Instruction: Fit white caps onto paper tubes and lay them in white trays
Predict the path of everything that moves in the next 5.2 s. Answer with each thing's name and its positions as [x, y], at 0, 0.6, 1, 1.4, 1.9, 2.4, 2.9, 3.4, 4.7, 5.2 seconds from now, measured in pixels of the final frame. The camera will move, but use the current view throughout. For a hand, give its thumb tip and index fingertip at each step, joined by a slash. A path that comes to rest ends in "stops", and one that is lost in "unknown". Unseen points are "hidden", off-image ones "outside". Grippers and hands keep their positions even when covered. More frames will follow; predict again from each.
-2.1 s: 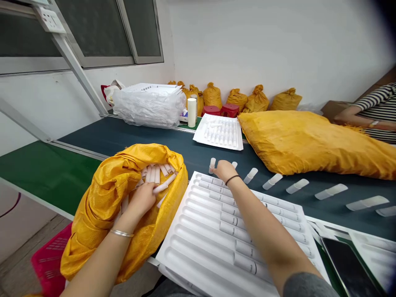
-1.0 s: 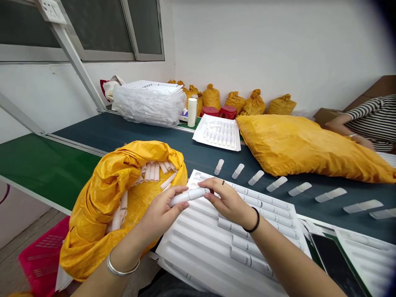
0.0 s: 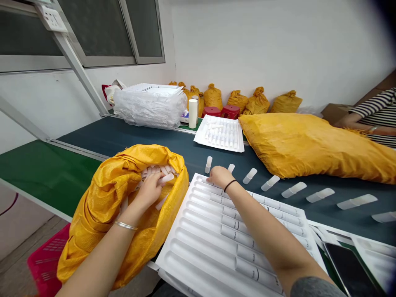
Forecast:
white plastic cap: [166, 178] [168, 187] [173, 198] [183, 201] [191, 221] [209, 164] [227, 172] stops
white plastic cap: hidden hidden hidden hidden hidden hidden [179, 205] [184, 226] [186, 251] [206, 193]
printed paper tube: hidden [195, 193] [205, 188] [204, 193] hidden hidden hidden hidden hidden hidden
printed paper tube: hidden hidden hidden hidden hidden hidden [216, 194] [215, 206] hidden hidden
left hand: [167, 184]/[168, 180] [173, 188]/[163, 174] [177, 198]/[174, 188] [179, 205]/[184, 191] [176, 213]/[183, 196] unknown
right hand: [207, 176]/[210, 174] [202, 193]/[194, 187] [211, 190]/[202, 182] [209, 190]/[202, 190] [199, 219]/[198, 210] [206, 168]/[208, 166] [218, 201]/[215, 195] [221, 212]/[211, 199] [197, 246]/[198, 240] unknown

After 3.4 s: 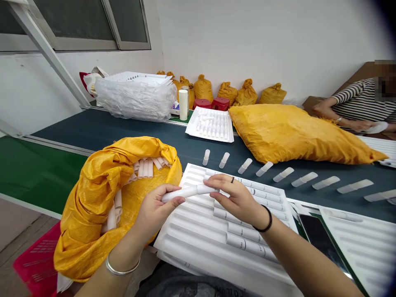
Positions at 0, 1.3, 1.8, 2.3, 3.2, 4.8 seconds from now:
white plastic cap: [179, 194] [184, 213] [216, 184] [238, 164] stops
white plastic cap: hidden hidden hidden [156, 188] [170, 190] [203, 156]
printed paper tube: hidden hidden hidden [209, 177] [202, 188] hidden
left hand: [183, 197]/[179, 191] [179, 220]/[187, 212] [158, 169]/[149, 161] [156, 191]/[158, 186] [172, 193]/[166, 183] [150, 194]/[151, 192]
right hand: [212, 194]/[203, 183] [191, 225]/[192, 220] unknown

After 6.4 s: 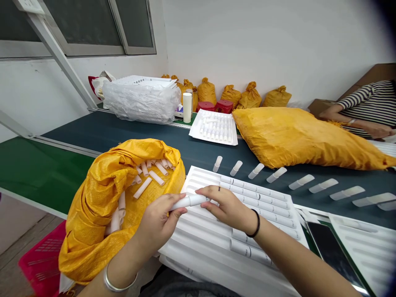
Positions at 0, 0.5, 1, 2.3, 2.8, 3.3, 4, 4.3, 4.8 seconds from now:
white plastic cap: [186, 201] [206, 159] [250, 173] stops
white plastic cap: hidden [148, 188] [172, 187] [179, 198] [189, 197] [205, 159] [233, 169] stops
white plastic cap: hidden hidden hidden hidden hidden [160, 180] [180, 188] [179, 190] [181, 195]
printed paper tube: hidden hidden [225, 176] [207, 194] hidden hidden hidden hidden hidden
printed paper tube: hidden hidden hidden hidden hidden hidden [207, 196] [213, 184] [205, 189]
left hand: [186, 210]/[190, 197] [146, 191]/[147, 188] [171, 190]/[172, 182] [178, 205]/[182, 191] [182, 201]/[187, 184] [159, 180]/[161, 180] [182, 191]/[170, 175] [181, 193]/[176, 185] [183, 201]/[188, 188]
right hand: [200, 206]/[194, 197] [201, 162]/[204, 159] [226, 178]/[227, 177] [211, 197]/[203, 187] [195, 199]/[194, 190] [205, 162]/[209, 161] [213, 197]/[201, 189] [218, 187]/[210, 178] [211, 190]/[205, 182]

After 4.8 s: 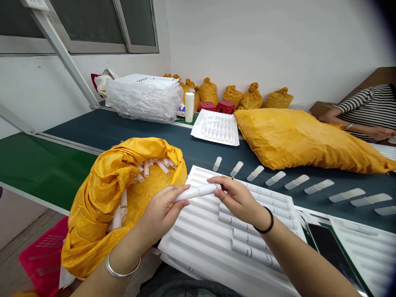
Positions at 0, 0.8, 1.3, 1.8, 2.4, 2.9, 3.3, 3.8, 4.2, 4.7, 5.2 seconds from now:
white plastic cap: [187, 193] [203, 196] [195, 194] [212, 160] [217, 170] stops
white plastic cap: hidden hidden hidden [167, 171] [197, 200] [190, 203] [193, 206] [189, 214] [209, 159] [237, 170] [237, 170]
printed paper tube: [209, 189] [212, 198] hidden hidden hidden hidden hidden hidden hidden hidden hidden
left hand: [186, 200]/[191, 187] [184, 206]/[199, 196] [177, 190]/[184, 177] [172, 171]/[171, 168] [193, 205]/[198, 192] [191, 206]/[194, 196] [193, 212]/[196, 200] [185, 220]/[190, 206] [134, 204]/[121, 192] [151, 192]/[150, 182] [162, 189]/[163, 183]
right hand: [215, 190]/[208, 182] [210, 190]/[212, 203] [200, 198]/[201, 193] [213, 166]/[215, 167] [220, 198]/[214, 191] [223, 203]/[215, 192] [223, 205]/[215, 194] [202, 216]/[196, 205] [206, 161]/[208, 159] [227, 193]/[228, 195] [233, 200]/[229, 194]

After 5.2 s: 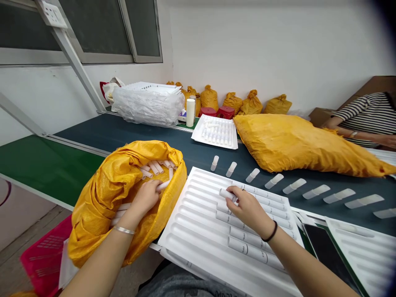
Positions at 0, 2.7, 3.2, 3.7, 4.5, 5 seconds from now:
open yellow sack of caps: [127, 201] [126, 160] [128, 181] [130, 206] [134, 198] [117, 159]
white plastic cap: [163, 186] [215, 160] stops
left hand: [164, 187]/[165, 182] [67, 76]/[46, 74] [86, 123]/[93, 127] [104, 163]/[114, 166] [108, 146]/[119, 143] [83, 117]/[96, 117]
right hand: [229, 198]/[226, 193] [159, 201]/[168, 195] [160, 193]/[162, 177] [133, 162]/[130, 156] [124, 157]/[118, 129] [128, 113]/[120, 101]

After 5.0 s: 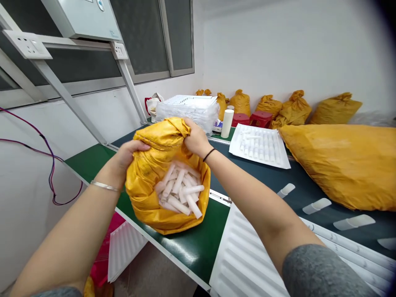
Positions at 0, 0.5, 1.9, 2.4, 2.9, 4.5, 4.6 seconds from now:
open yellow sack of caps: [168, 177] [181, 196] [187, 217] [184, 213] stops
white plastic cap: hidden hidden [227, 180] [265, 236] [278, 229] [311, 197] [311, 197]
left hand: [152, 143]/[157, 140] [187, 171]/[189, 156] [176, 173]/[166, 167] [273, 248]/[271, 233] [284, 239]/[280, 223] unknown

